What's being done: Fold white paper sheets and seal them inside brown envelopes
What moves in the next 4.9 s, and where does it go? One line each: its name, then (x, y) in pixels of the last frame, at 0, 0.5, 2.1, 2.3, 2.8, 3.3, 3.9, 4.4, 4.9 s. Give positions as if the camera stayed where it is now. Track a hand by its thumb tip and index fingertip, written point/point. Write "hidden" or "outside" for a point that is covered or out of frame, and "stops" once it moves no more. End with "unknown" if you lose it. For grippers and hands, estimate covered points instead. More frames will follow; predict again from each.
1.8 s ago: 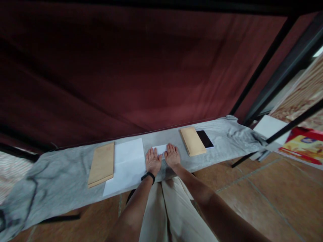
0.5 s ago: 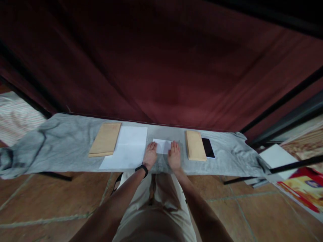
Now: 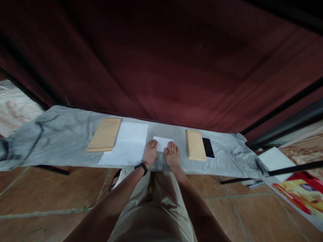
folded white paper: (163, 145) (162, 145) (163, 145) (163, 145) (165, 142) (165, 151) (164, 151) (167, 151) (165, 147)
left hand: (154, 151)/(158, 142) (164, 150)/(164, 143) (159, 149)/(155, 141) (159, 149)/(155, 141) (166, 147)/(164, 140) unknown
right hand: (167, 150)/(170, 143) (168, 150)/(171, 144) (173, 146)/(173, 142) (172, 146)/(171, 144) (169, 149)/(167, 146) (178, 151)/(180, 146) (178, 152)/(176, 152) (178, 152)/(176, 152) (175, 147)/(176, 143)

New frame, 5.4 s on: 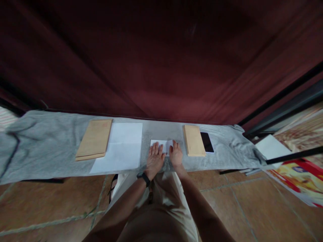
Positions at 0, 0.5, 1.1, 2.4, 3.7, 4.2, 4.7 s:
left hand: (164, 154)/(163, 145) (161, 155)/(161, 146) (165, 159)/(164, 149) (163, 154)/(163, 144) (164, 159)/(164, 149) (158, 156)/(155, 146) unknown
right hand: (172, 147)/(173, 141) (164, 150)/(165, 143) (169, 152)/(170, 144) (167, 152)/(167, 144) (171, 154)/(171, 146) stops

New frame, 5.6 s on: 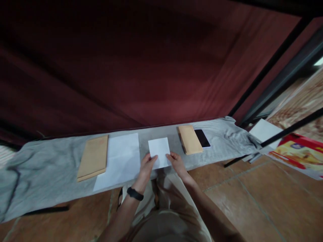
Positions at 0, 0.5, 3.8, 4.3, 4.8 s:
folded white paper: (159, 153) (160, 153) (166, 153) (167, 150) (163, 151)
brown envelope: (94, 156) (94, 156) (89, 161) stops
left hand: (159, 156)/(157, 154) (148, 153)/(152, 156) (79, 170)/(76, 167) (136, 168)/(137, 160) (166, 166)/(164, 157)
right hand: (167, 155)/(165, 157) (170, 161)/(165, 153) (176, 155)/(175, 152) (176, 152)/(174, 150) (174, 152)/(173, 147)

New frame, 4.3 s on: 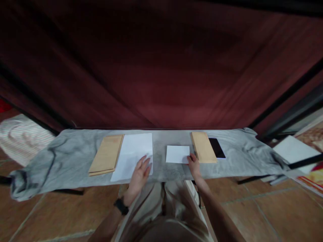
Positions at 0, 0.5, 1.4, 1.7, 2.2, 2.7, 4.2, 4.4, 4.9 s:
left hand: (148, 167)/(150, 159) (176, 169)/(175, 160) (175, 162)/(174, 154) (176, 160)/(174, 152) (176, 160)/(176, 152) (176, 161)/(177, 152) (176, 160)/(175, 152) (177, 160)/(176, 152) (174, 161)/(173, 152)
right hand: (188, 157)/(186, 155) (186, 157)/(184, 152) (178, 160)/(176, 153) (179, 160)/(178, 153) (179, 158)/(179, 151) (179, 158)/(180, 150) (181, 158)/(182, 151) (182, 158)/(183, 151) (180, 160)/(181, 153)

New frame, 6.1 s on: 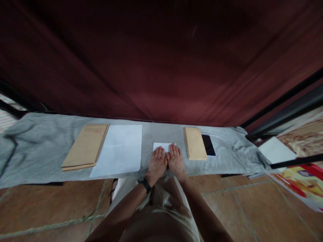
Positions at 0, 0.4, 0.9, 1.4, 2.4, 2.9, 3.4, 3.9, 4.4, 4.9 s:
left hand: (165, 159)/(164, 149) (164, 155)/(164, 146) (168, 155)/(164, 146) (168, 156)/(166, 146) (168, 166)/(167, 156) (166, 169)/(164, 157) (151, 164)/(148, 153) (141, 163)/(136, 155) (147, 161)/(141, 153) (160, 160)/(158, 151)

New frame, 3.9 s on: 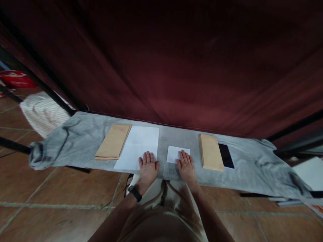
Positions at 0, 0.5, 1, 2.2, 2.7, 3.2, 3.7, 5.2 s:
left hand: (156, 163)/(152, 154) (161, 162)/(156, 153) (174, 163)/(173, 154) (176, 156)/(176, 148) (176, 157)/(172, 148) (180, 169)/(182, 160) (177, 169)/(180, 161) (165, 151)/(166, 145)
right hand: (179, 161)/(180, 153) (178, 161)/(180, 152) (179, 160)/(180, 152) (179, 153)/(180, 148) (187, 162)/(190, 154) (188, 163)/(191, 155) (180, 164)/(182, 155) (181, 165)/(183, 156)

